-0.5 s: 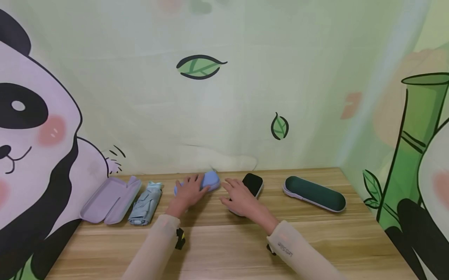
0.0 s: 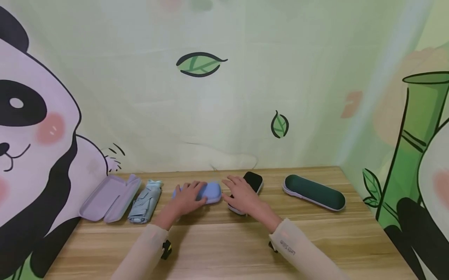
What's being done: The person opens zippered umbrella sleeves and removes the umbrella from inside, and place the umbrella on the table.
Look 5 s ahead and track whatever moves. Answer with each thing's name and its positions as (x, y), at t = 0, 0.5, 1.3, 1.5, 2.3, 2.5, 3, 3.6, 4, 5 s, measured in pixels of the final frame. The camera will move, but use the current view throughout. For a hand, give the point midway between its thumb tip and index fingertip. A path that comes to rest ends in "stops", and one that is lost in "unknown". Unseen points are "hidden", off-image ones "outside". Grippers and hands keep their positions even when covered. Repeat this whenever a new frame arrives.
blue zippered umbrella case: (198, 193) (196, 213) (197, 215) (197, 215) (187, 211) stops
left hand: (206, 186) (204, 208) (194, 199) (195, 199) (192, 202) (191, 203) (189, 205) (177, 192) (182, 192) (193, 200)
right hand: (220, 184) (221, 187) (219, 187) (218, 188) (221, 194) (216, 198) (217, 199) (212, 201) (208, 201) (208, 200)

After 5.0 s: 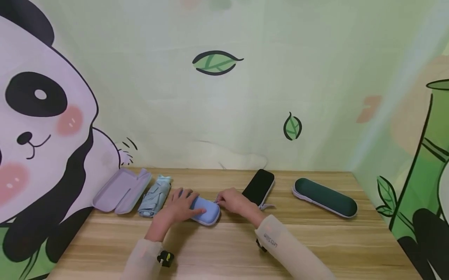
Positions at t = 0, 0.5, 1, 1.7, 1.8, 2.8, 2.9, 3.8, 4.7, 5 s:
left hand: (201, 197) (201, 197) (201, 198) (203, 198) (203, 198) (193, 211) (192, 216) (207, 210) (203, 213) (197, 211)
right hand: (216, 198) (220, 199) (222, 199) (224, 206) (224, 206) (221, 199) (220, 198) (217, 216) (224, 211) (224, 203)

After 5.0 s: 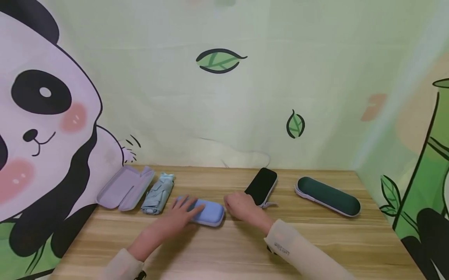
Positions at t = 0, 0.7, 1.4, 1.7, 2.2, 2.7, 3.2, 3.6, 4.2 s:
blue zippered umbrella case: (200, 211) (201, 203) (202, 202) (203, 203) (206, 201) (206, 200) (205, 203) (204, 198) (210, 200)
left hand: (199, 208) (205, 197) (198, 202) (195, 207) (197, 206) (198, 202) (206, 191) (211, 191) (211, 190)
right hand: (227, 200) (225, 203) (221, 198) (221, 197) (209, 210) (210, 206) (220, 186) (224, 181) (226, 183)

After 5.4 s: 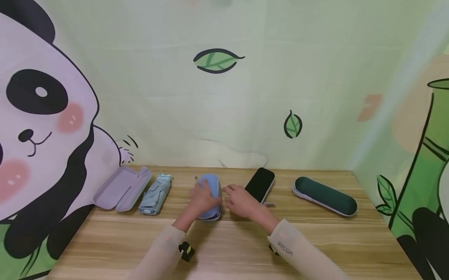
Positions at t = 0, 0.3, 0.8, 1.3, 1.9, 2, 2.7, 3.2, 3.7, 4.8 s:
blue zippered umbrella case: (208, 198) (208, 197) (200, 197) (201, 197) (199, 199) (199, 199) (199, 198) (200, 198) (199, 198) (197, 194)
left hand: (211, 184) (200, 179) (183, 182) (193, 192) (196, 202) stops
right hand: (222, 190) (219, 192) (212, 194) (212, 194) (213, 192) (212, 191) (207, 192) (204, 194) (206, 188) (207, 183)

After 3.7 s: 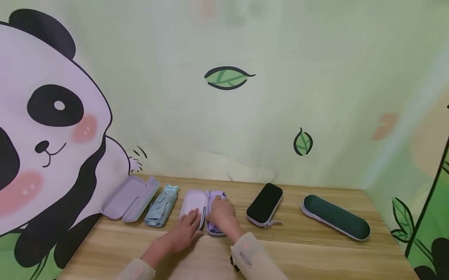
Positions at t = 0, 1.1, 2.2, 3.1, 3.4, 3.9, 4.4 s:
blue zippered umbrella case: (205, 212) (203, 208) (200, 205) (200, 202) (199, 202) (197, 204) (196, 206)
folded purple umbrella: (217, 212) (216, 208) (215, 235) (226, 254) (233, 240) (228, 216) (227, 207)
right hand: (212, 202) (213, 197) (212, 220) (219, 238) (229, 226) (225, 204) (222, 197)

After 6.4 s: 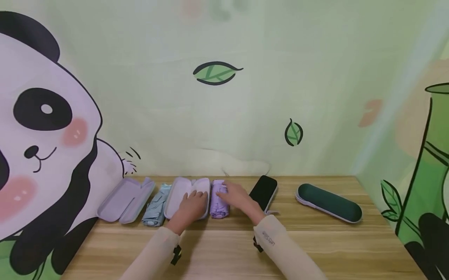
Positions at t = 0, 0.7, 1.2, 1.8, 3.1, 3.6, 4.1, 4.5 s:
black zippered umbrella case: (261, 196) (261, 196) (261, 197) (261, 197) (262, 212) stops
left hand: (206, 193) (233, 203) (257, 197) (259, 197) (255, 204) (254, 202) (260, 198) (267, 202)
right hand: (219, 184) (263, 209) (272, 213) (277, 211) (279, 204) stops

